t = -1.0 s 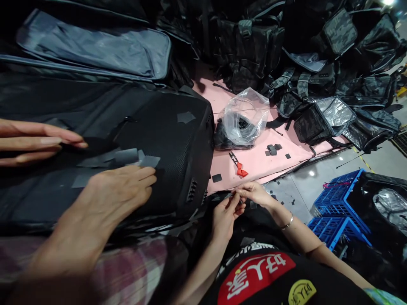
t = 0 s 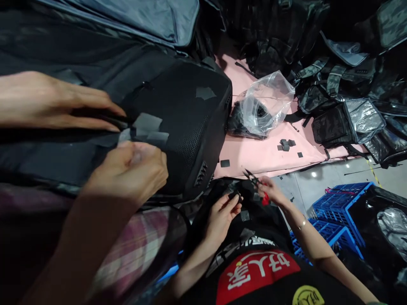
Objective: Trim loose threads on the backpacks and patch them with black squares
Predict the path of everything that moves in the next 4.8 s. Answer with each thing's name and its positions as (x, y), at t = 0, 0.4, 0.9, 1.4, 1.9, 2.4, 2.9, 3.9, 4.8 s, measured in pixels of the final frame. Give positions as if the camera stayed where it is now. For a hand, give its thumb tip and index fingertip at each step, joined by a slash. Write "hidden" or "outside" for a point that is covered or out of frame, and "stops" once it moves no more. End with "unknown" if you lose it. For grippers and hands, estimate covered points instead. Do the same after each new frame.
red-handled thread snips: (258, 186) (269, 221) (268, 225) stops
small black square patch: (233, 193) (247, 213) (249, 216) stops
left hand: (239, 198)/(238, 196) (253, 217)/(252, 217) (255, 221)/(255, 222) stops
right hand: (257, 183)/(256, 181) (266, 225)/(266, 226) (263, 229)/(263, 229) stops

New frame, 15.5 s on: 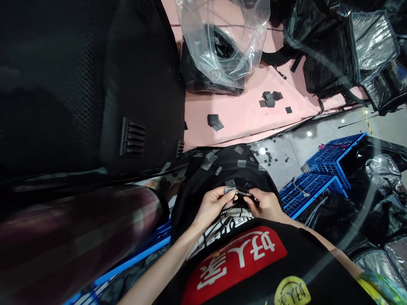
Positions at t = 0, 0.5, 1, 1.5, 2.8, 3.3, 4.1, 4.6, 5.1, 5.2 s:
red-handled thread snips: (251, 196) (251, 195) (250, 194) (250, 193) (244, 190) (241, 187) (243, 183) (239, 121) (231, 113) (231, 113)
small black square patch: (229, 190) (228, 189) (228, 188) (227, 188) (227, 187) (226, 185) (225, 185) (221, 181) (224, 175) (226, 177)
left hand: (236, 193)/(236, 198) (236, 191)/(237, 195) (236, 191)/(236, 195) (235, 191)/(235, 193) (232, 187)/(233, 187) (232, 186)/(230, 184) (230, 186)/(232, 185) (223, 181)/(222, 176) (224, 176)/(221, 173) (227, 178)/(223, 176)
right hand: (247, 199)/(246, 197) (246, 197)/(244, 197) (246, 196)/(244, 196) (245, 197)/(245, 198) (242, 195)/(243, 193) (238, 193)/(241, 184) (240, 188)/(241, 182) (239, 124)/(241, 113) (226, 170)/(219, 167) (230, 178)/(222, 174)

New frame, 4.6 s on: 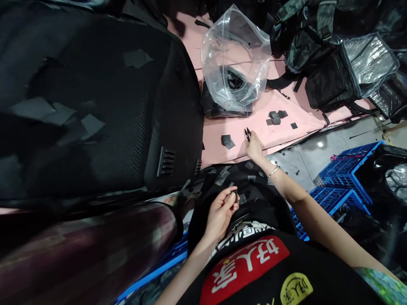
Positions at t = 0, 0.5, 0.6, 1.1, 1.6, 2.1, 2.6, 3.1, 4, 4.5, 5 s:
red-handled thread snips: (249, 138) (241, 133) stops
small black square patch: (234, 195) (236, 189) (238, 192) (240, 197) (241, 197) stops
left hand: (235, 195)/(235, 190) (236, 190)/(234, 187) (239, 192)/(235, 190) (240, 196)/(237, 196) (242, 196)/(239, 196) (243, 196)/(240, 196) (243, 198)/(241, 196) (244, 198)/(242, 197) (244, 199)/(242, 198) (243, 200)/(241, 196) (243, 201)/(242, 199)
right hand: (249, 141)/(250, 131) (238, 185)/(231, 182) (241, 192)/(235, 188) (243, 196)/(243, 196) (243, 197)/(243, 197) (244, 197)/(244, 198) stops

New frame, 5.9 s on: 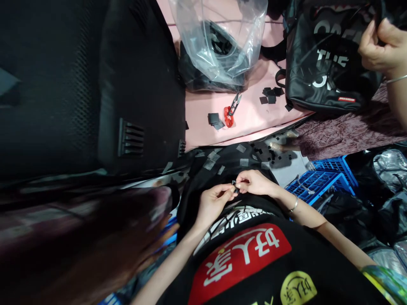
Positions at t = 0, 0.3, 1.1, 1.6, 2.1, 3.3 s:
small black square patch: (235, 188) (237, 187) (236, 190) (238, 196) stops
left hand: (235, 189)/(234, 188) (236, 190)/(236, 190) (236, 188)/(235, 191) (238, 195)/(237, 197) (237, 198)/(237, 198) (236, 199)/(237, 197)
right hand: (239, 186)/(238, 189) (240, 186)/(236, 188) (237, 187)/(238, 190) (241, 193)/(240, 197) (243, 195)/(242, 199) (244, 198)/(243, 205)

